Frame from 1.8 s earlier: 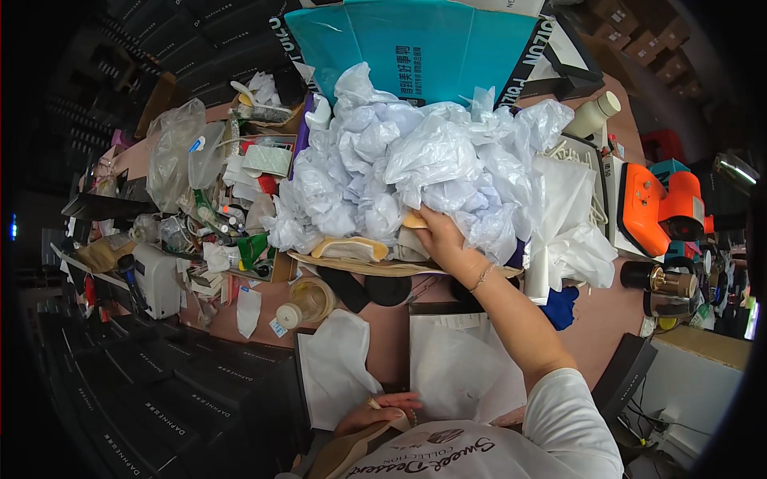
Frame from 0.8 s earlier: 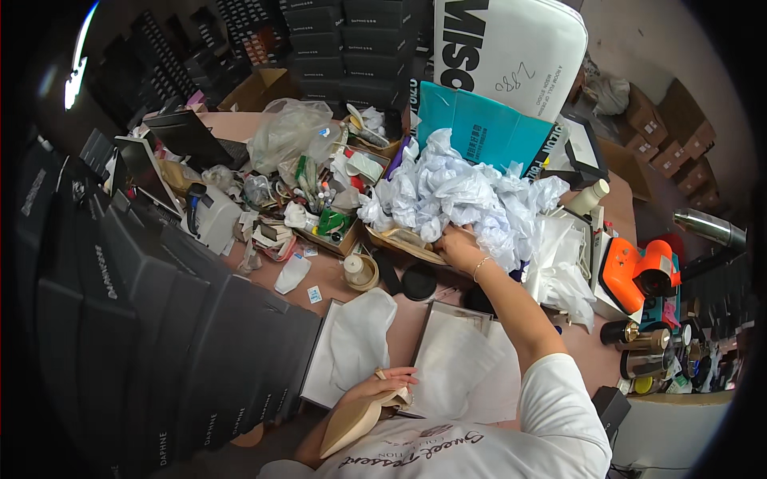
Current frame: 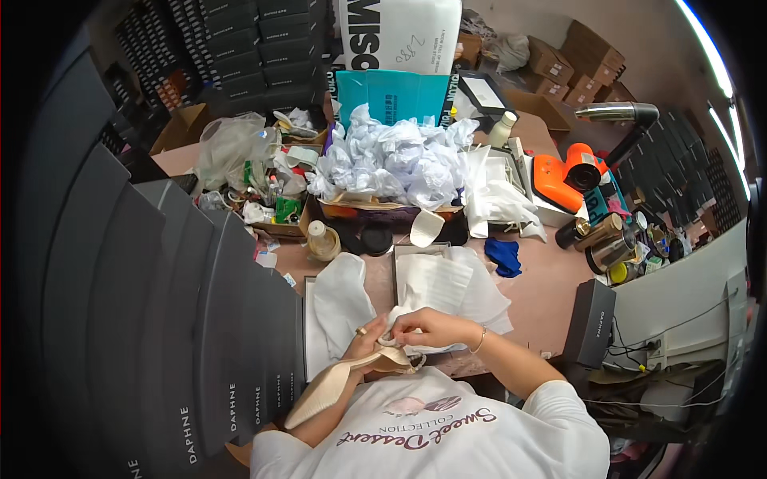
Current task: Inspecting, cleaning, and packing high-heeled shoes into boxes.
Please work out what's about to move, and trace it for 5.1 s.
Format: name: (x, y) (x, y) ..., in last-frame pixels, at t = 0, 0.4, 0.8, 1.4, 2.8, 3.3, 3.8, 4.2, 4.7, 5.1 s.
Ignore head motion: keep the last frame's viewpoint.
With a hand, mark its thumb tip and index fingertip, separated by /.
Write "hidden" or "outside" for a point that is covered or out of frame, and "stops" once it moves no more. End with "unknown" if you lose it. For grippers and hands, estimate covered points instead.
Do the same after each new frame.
cream pointed high-heeled shoe: (342, 381) (351, 386) (338, 364) (356, 397) (335, 395) (322, 391) (337, 390) (368, 395) (355, 390) (352, 382)
white cleaning cloth: (397, 323) (417, 323) (398, 296) (423, 335) (399, 341) (380, 344) (423, 323) (418, 366) (395, 290) (339, 253)
left hand: (380, 319)/(399, 319) (395, 328)/(404, 322) (368, 304)/(383, 301) (400, 337)/(408, 328) (378, 332)/(386, 331) (364, 334)/(371, 332) (354, 333)/(369, 334) (366, 348)/(381, 353) (359, 345)/(369, 347) (353, 336)/(362, 336)
right hand: (402, 324)/(399, 319) (420, 229)/(426, 222) (386, 208)/(386, 207) (440, 319)/(430, 319) (433, 341)/(429, 327) (425, 317)/(421, 306) (438, 318)/(441, 321) (411, 364)/(413, 360) (392, 272)/(390, 271) (330, 231)/(329, 227)

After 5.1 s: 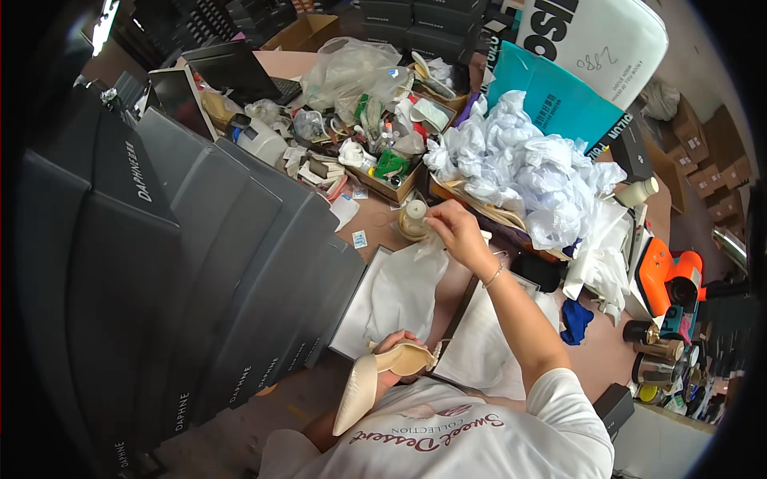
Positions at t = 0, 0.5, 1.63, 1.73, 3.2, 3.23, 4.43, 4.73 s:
cream pointed high-heeled shoe: (375, 375) (377, 383) (382, 395) (381, 398) (493, 404) (495, 407) stops
white cleaning cloth: (429, 247) (471, 237) (471, 237) (471, 237) hidden hidden hidden hidden
small clear plastic sleeve: hidden hidden (427, 208) (459, 207) hidden hidden hidden hidden
left hand: (399, 331)/(409, 336) (406, 342)/(414, 346) (416, 355)/(426, 366) (420, 357)/(429, 370) (472, 361)/(475, 382) (474, 363)/(475, 384) stops
right hand: (431, 221)/(431, 215) (419, 220)/(418, 208) (438, 212)/(451, 196) (492, 210)/(509, 206) (471, 414)/(474, 397) stops

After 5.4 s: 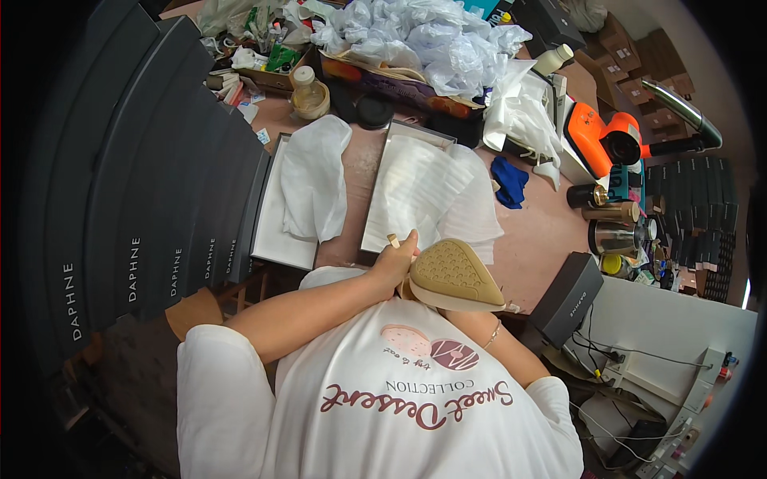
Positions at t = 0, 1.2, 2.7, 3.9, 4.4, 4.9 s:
cream pointed high-heeled shoe: (451, 277) (451, 282) (436, 268) (313, 211) (386, 238) (374, 228)
small clear plastic sleeve: hidden hidden hidden hidden (467, 276) (423, 272)
left hand: (414, 231)/(419, 254) (413, 232)/(421, 256) (404, 226)/(419, 248) (361, 209)/(390, 211) (387, 222)/(416, 232) (412, 250)/(435, 259)
right hand: (422, 290)/(416, 266) (423, 292)/(418, 270) (427, 291)/(422, 279) (380, 272)/(359, 216) (464, 293)/(462, 252) (422, 314)/(428, 237)

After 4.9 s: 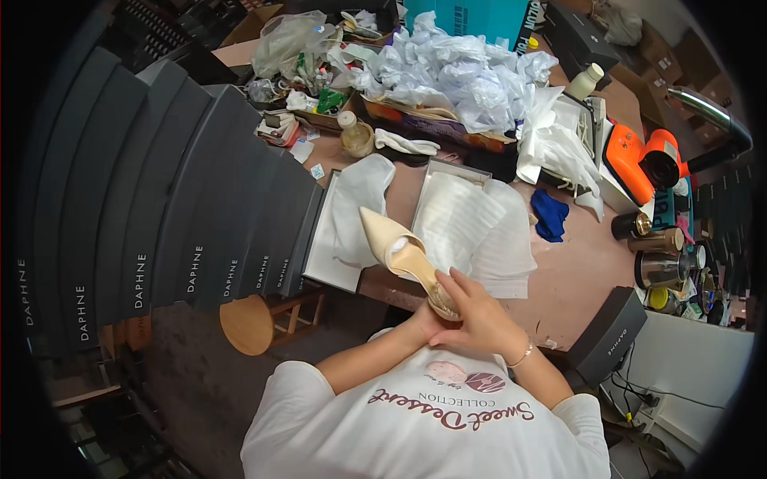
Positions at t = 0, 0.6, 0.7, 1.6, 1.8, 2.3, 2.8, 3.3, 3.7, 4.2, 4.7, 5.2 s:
cream pointed high-heeled shoe: (407, 259) (461, 295) (478, 309) (420, 398) (434, 351) (447, 343) (524, 239) (520, 250) (487, 234) hidden hidden hidden
white dust bag: (358, 204) (364, 222) (367, 226) (417, 282) (412, 291) (429, 273) (511, 226) (518, 239) (494, 234) (453, 280) (450, 221) (448, 219)
white foam wrapping sheet: (477, 230) (477, 230) (477, 230) (477, 230) (477, 230) (477, 230) (477, 230) (477, 230) (477, 230) (477, 230) (477, 230) (491, 239)
left hand: (445, 282)/(468, 291) (378, 183)/(377, 176) (384, 171)/(382, 170) (383, 303)/(385, 296) (386, 319)/(383, 308) (404, 258)/(411, 239) (492, 297)/(523, 287) (486, 290)/(514, 281) (455, 215)/(459, 205) (403, 259)/(416, 263) (443, 193)/(446, 184) (455, 230)/(446, 220)
right hand: (438, 340)/(450, 269) (475, 353)/(465, 291) (495, 365)/(481, 303) (444, 428)/(418, 378) (436, 370)/(436, 322) (473, 385)/(450, 310) (495, 288)/(496, 264) (481, 261)/(494, 247) (522, 277)/(537, 273) (363, 308)/(365, 298) (444, 259)/(476, 226) (450, 291)/(447, 279)

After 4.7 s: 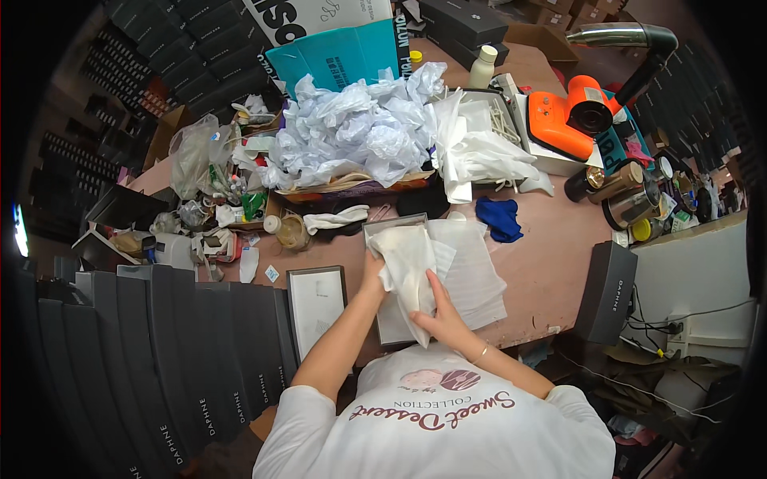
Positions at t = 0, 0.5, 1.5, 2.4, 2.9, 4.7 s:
white dust bag: (407, 273) (408, 266) (368, 274) hidden hidden hidden
dark gray shoebox lid: (319, 311) (319, 311) (429, 282) (535, 302) (530, 308) (582, 279)
dark gray shoebox base: (403, 283) (403, 283) (403, 283) (514, 320) (509, 317) hidden
white foam wrapping sheet: (465, 273) (450, 268) hidden hidden hidden hidden
dark gray DAPHNE shoebox: (606, 293) (606, 293) (606, 293) (606, 293) (580, 284) (616, 272)
left hand: (392, 249)/(391, 237) (419, 274)/(407, 266) (396, 331)/(399, 314) (504, 329)/(490, 309) (501, 327)/(494, 320) (268, 464)/(286, 420)
right hand: (415, 315)/(432, 270) (435, 335)/(428, 324) (465, 270)/(446, 265) (551, 321)/(554, 302) (586, 304)/(599, 290) (462, 456)/outside

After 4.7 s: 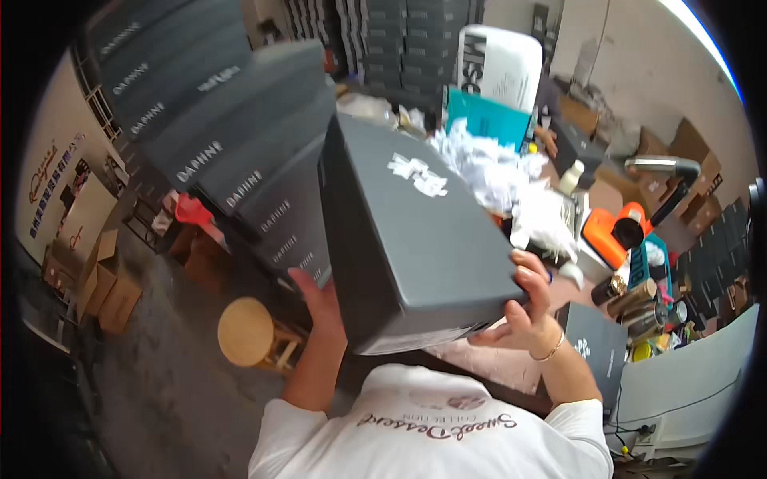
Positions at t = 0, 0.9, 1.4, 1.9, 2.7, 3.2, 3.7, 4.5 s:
dark gray shoebox lid: (419, 210) (438, 279) (436, 284) (424, 272) (381, 254) stops
dark gray shoebox base: (413, 332) (424, 293) (421, 326) (449, 283) stops
beige woven high-heeled shoe: hidden hidden hidden hidden (439, 289) (431, 270) (411, 295) (389, 268)
white dust bag: hidden hidden hidden hidden (460, 271) (460, 271) (464, 276) (441, 278)
left hand: (297, 265)/(358, 237) (397, 261)/(412, 268) (401, 288)/(404, 277) (380, 274)/(376, 262) (422, 309)/(422, 302) (420, 282)/(427, 279) (418, 290)/(426, 287) (421, 311)/(423, 303)
right hand: (471, 329)/(494, 307) (457, 317)/(456, 267) (449, 329)/(463, 301) (419, 310)/(425, 317) (447, 332)/(452, 329) (427, 284)/(428, 279) (429, 271)/(452, 247) (453, 302)/(453, 301)

